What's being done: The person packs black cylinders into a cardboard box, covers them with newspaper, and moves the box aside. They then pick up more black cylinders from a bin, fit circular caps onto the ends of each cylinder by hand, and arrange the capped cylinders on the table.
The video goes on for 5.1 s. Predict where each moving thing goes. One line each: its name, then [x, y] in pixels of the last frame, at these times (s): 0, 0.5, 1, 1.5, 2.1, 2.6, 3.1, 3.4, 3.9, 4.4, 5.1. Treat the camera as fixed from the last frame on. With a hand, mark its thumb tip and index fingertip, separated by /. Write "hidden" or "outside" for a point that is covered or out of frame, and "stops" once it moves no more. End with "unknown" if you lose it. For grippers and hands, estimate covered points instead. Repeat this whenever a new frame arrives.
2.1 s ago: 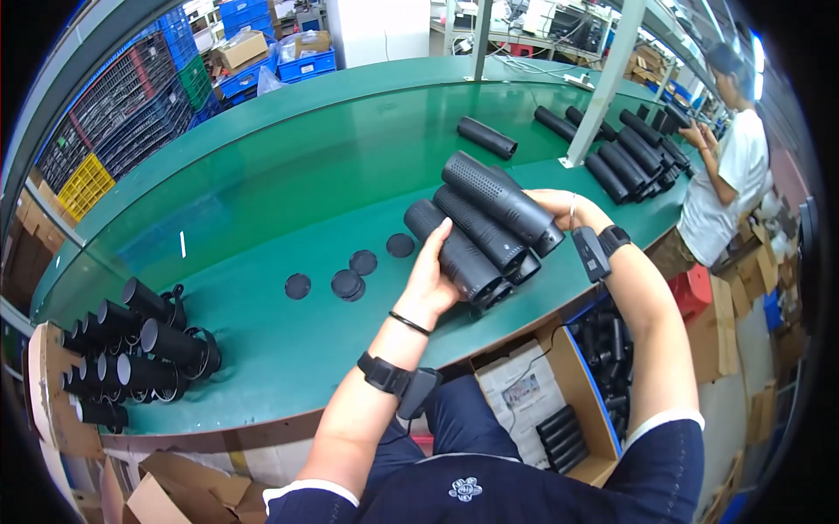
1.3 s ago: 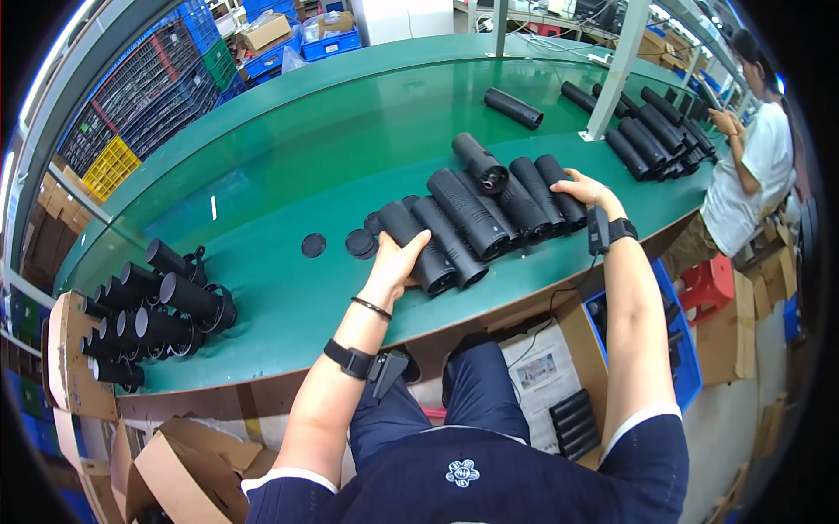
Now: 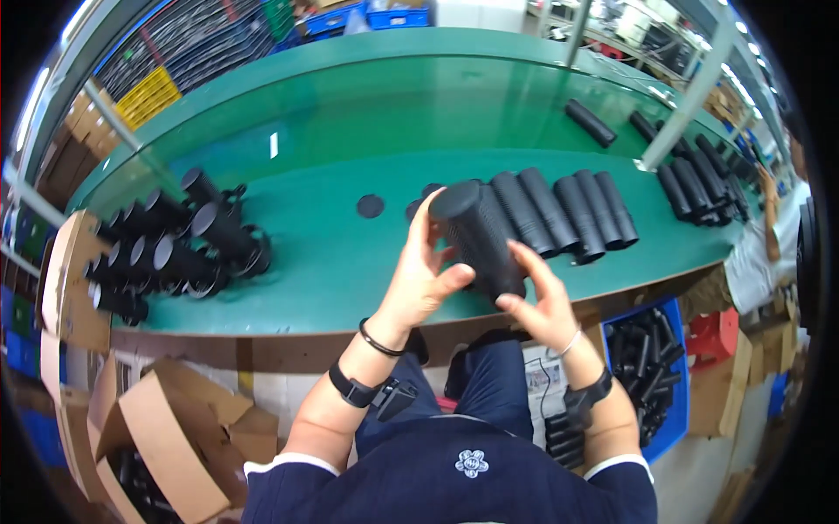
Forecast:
black perforated cylinder: [480, 242] [351, 292] [342, 298] [317, 310] [362, 313] [372, 303] [476, 98] [519, 122] [507, 124] stops
black perforated cylinder: [498, 212] [498, 212] [498, 212] [498, 212] [498, 212] [498, 212] [498, 212] [498, 212] [410, 232] [342, 258] [334, 298]
black perforated cylinder: [523, 214] [523, 214] [523, 214] [523, 214] [523, 214] [523, 214] [523, 214] [523, 214] [523, 214] [455, 237] [425, 245]
left hand: [473, 261]/[440, 198] [383, 310]/[359, 254] [378, 308]/[357, 258] [313, 322]/[322, 268] [393, 339]/[370, 291] [407, 331]/[378, 280] [364, 222]/[363, 213] [383, 234]/[382, 228] [434, 224]/[433, 223] [415, 275]/[395, 228] [415, 292]/[391, 253]
right hand: [502, 298]/[516, 240] [400, 267]/[382, 243] [379, 275]/[364, 253] [384, 327]/[367, 268] [386, 296]/[381, 261] [383, 289]/[384, 254] [491, 142]/[506, 96] [521, 131]/[535, 111] [460, 238]/[472, 224] [460, 258]/[459, 244] [413, 271]/[394, 252]

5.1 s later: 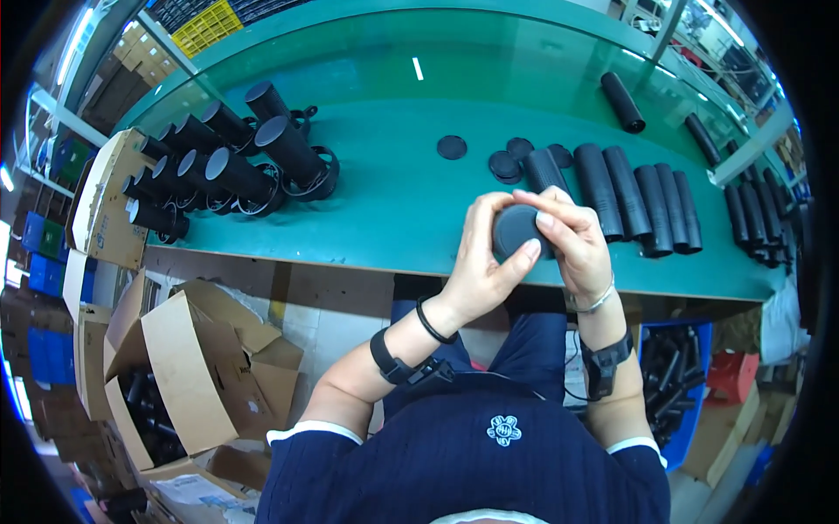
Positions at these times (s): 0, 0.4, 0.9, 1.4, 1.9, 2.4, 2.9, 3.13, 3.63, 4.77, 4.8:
black perforated cylinder: [520, 233] [479, 233] [421, 226] [500, 111] [573, 85] stops
black perforated cylinder: [551, 187] [551, 187] [551, 187] [551, 187] [551, 187] [505, 202] [491, 218] [495, 241] [491, 234] [527, 82] [533, 81]
left hand: [532, 248]/[510, 197] [503, 259]/[482, 202] [461, 245]/[428, 195] [454, 216]/[428, 174] [462, 238]/[461, 225] [522, 215]/[499, 173] [508, 251]/[492, 185] [512, 258]/[504, 210] [498, 255]/[494, 194] [445, 225]/[442, 212] [448, 228]/[446, 218]
right hand: [539, 224]/[519, 196] [486, 284]/[498, 200] [451, 264]/[459, 171] [521, 159]/[529, 103] [565, 101]/[572, 72] [515, 240]/[532, 165] [522, 206]/[498, 184] [517, 231]/[499, 209] [494, 279]/[501, 188] [512, 97]/[534, 74] [520, 93]/[541, 73]

